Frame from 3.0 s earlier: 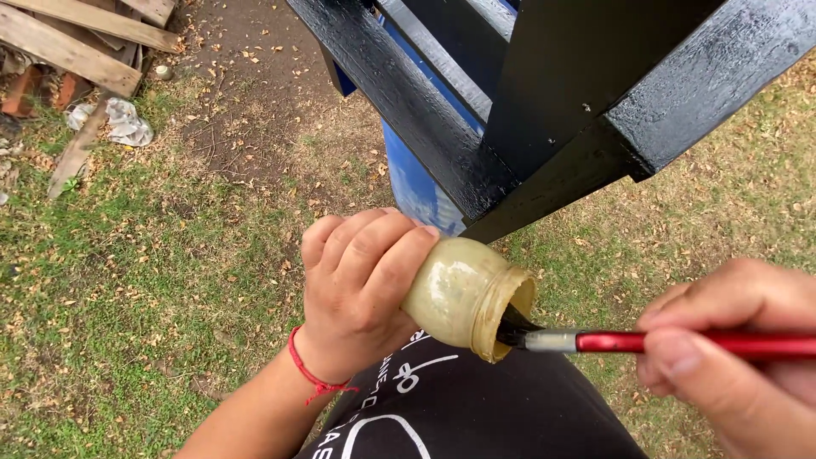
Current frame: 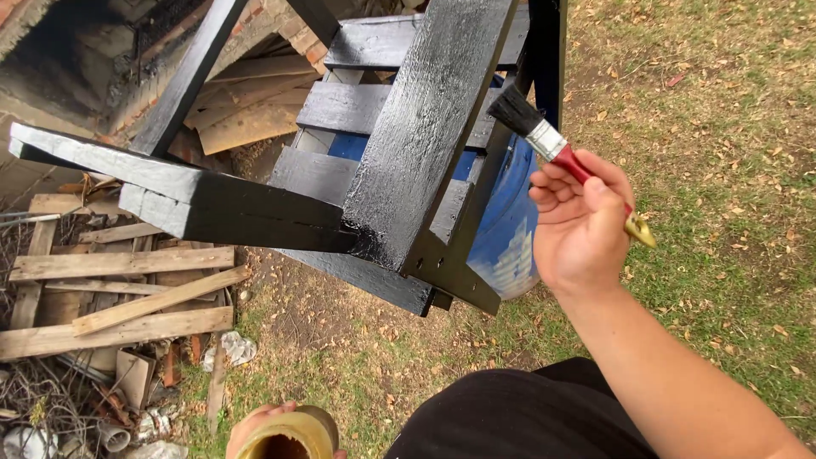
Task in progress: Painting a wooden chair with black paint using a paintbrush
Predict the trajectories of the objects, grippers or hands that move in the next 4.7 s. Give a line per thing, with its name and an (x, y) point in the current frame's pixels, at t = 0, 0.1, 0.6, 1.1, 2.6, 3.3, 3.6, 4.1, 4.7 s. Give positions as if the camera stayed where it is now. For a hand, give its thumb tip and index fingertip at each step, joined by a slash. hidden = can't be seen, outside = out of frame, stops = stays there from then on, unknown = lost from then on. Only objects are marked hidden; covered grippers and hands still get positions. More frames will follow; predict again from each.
red-handled paintbrush: (570, 162) (538, 193) (533, 204) (599, 114) (563, 111) (598, 33) (602, 82) (590, 74) (575, 102)
small yellowish jar: (291, 437) (300, 440) (331, 452) (357, 439) (393, 424) (419, 400) (420, 410) (426, 426) (445, 423)
left hand: (342, 453)/(293, 407) outside/(299, 410) (323, 456)/(320, 434) (350, 439)/(348, 422) (385, 453)/(380, 412) (435, 437)/(402, 383) (405, 420)/(407, 397) outside/(407, 417) (434, 455)/(421, 422)
right hand: (587, 183)/(578, 155) (551, 208)/(537, 192) (545, 212)/(530, 199) (616, 125)/(606, 107) (572, 112)/(556, 103) (603, 35)/(590, 30) (610, 85)/(597, 76) (586, 70)/(578, 64) (582, 104)/(566, 99)

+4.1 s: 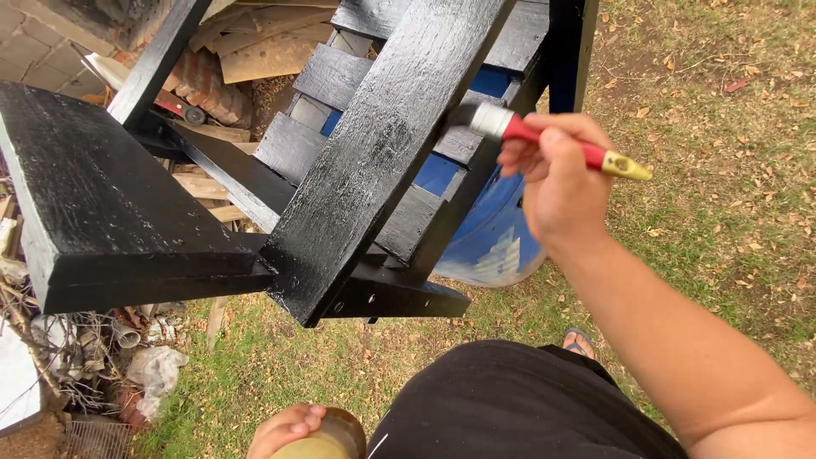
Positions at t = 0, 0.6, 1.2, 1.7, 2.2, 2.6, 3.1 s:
red-handled paintbrush: (542, 139) (515, 170) (568, 66) (552, 90) (576, 53) (586, 107) (575, 70)
small yellowish jar: (324, 439) (346, 437) (382, 423) (411, 414) (423, 408) (427, 397) (429, 392)
left hand: outside/(309, 427) outside/(323, 432) (365, 444)/(362, 422) (392, 425)/(393, 405) (408, 417)/(409, 397) (410, 410)/(409, 389) (416, 405)/(416, 380)
right hand: (541, 132)/(529, 127) (524, 172)/(504, 167) (592, 64)/(571, 61) (556, 81)/(544, 87) (575, 81)/(567, 71) (592, 122)/(582, 114) (574, 69)/(581, 109)

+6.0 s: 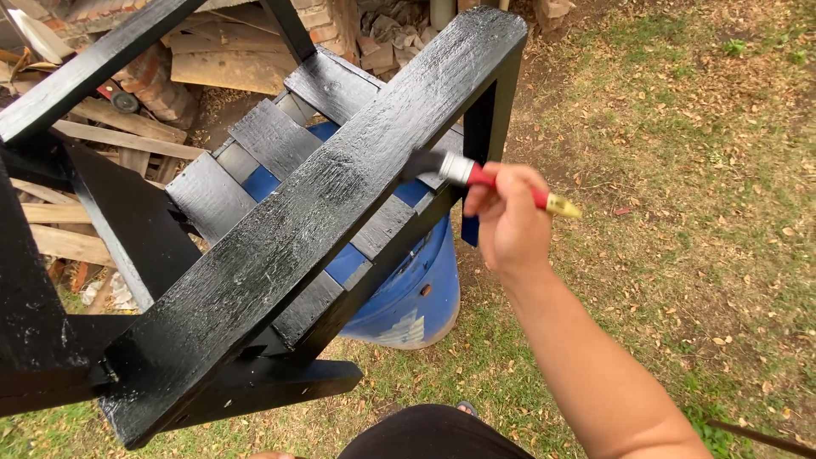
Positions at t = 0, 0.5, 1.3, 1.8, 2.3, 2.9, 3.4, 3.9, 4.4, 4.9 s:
red-handled paintbrush: (491, 180) (498, 175) (506, 177) (596, 89) (552, 108) (573, 81) (514, 145) (512, 127) (535, 157) (456, 222)
small yellowish jar: hidden hidden (409, 352) (428, 372) (398, 386) (399, 369) (402, 374) (403, 380) (408, 374) (406, 369)
right hand: (506, 171)/(489, 168) (500, 173)/(479, 178) (506, 186)/(496, 179) (598, 92)/(592, 92) (560, 102)/(541, 126) (571, 84)/(565, 81) (502, 170)/(497, 150) (498, 152)/(496, 150) (517, 189)/(518, 201) (448, 242)/(462, 249)

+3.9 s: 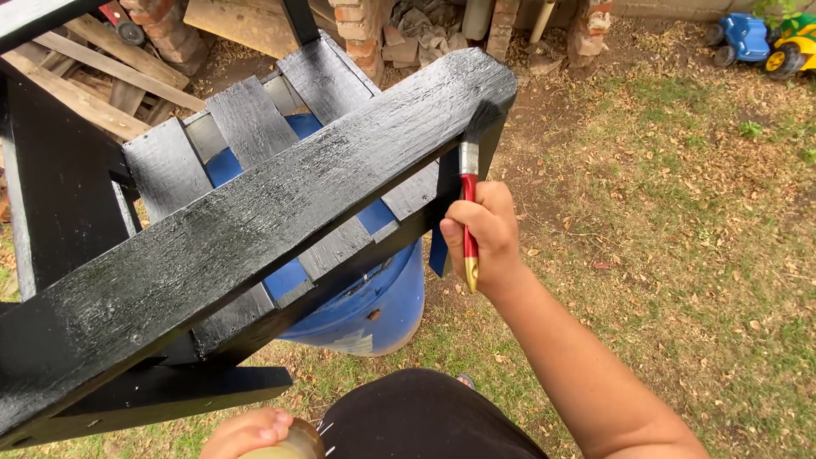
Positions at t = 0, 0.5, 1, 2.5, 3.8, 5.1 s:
red-handled paintbrush: (469, 198) (483, 240) (372, 296) (330, 323) (562, 79) (556, 117)
small yellowish jar: (288, 444) (295, 440) (285, 441) outside (391, 286) (609, 218)
left hand: (269, 454)/(280, 430) (278, 450)/(288, 423) outside/(289, 423) outside/(274, 448) (367, 287)/(390, 278) (623, 200)/(561, 189)
right hand: (446, 223)/(448, 216) (455, 270)/(454, 283) (355, 321)/(374, 328) (328, 349)/(323, 356) (580, 79)/(573, 73) (565, 135)/(565, 123)

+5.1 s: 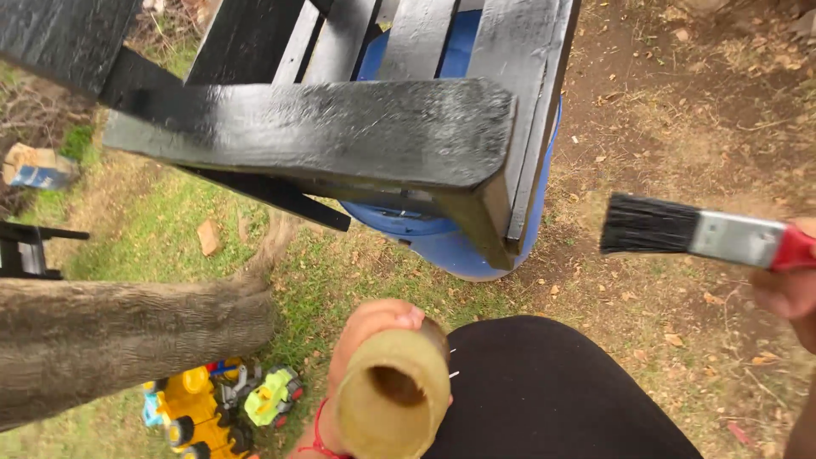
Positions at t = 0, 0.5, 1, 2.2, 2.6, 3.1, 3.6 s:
red-handled paintbrush: (765, 244) (720, 240) (643, 233) (225, 207) (180, 185) (285, 224) (212, 215)
small yellowish jar: (395, 386) (352, 389) (272, 439) (281, 420) (276, 424) (278, 420) (268, 419)
left hand: (453, 395)/(409, 320) (372, 406)/(335, 342) (279, 455)/(269, 387) (293, 427)/(267, 378) (282, 434)/(266, 384) (285, 430)/(269, 381) (276, 430)/(260, 380)

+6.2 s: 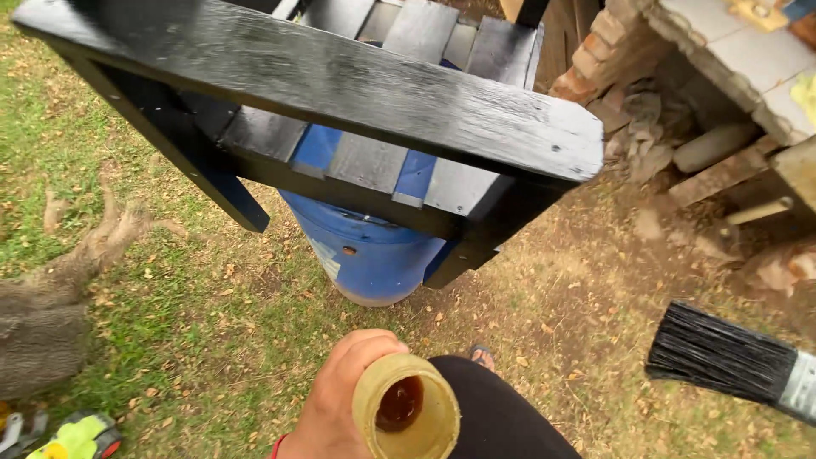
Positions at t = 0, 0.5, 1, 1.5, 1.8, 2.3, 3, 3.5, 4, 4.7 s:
red-handled paintbrush: hidden hidden (763, 293) (784, 301) (747, 266) (725, 238) (656, 207) (673, 230) (659, 252) (692, 224)
small yellowish jar: (405, 405) (629, 296) (701, 275) (677, 299) (643, 304) (579, 293) (552, 339) (549, 360) (551, 359) (555, 364)
left hand: (418, 420)/(398, 347) (629, 297)/(595, 257) (662, 265)/(655, 248) (624, 275)/(639, 268) (615, 291)/(599, 274) (585, 299)/(549, 268) (569, 345)/(529, 302) (561, 359)/(526, 319) (563, 356)/(526, 319) (568, 359)/(529, 323)

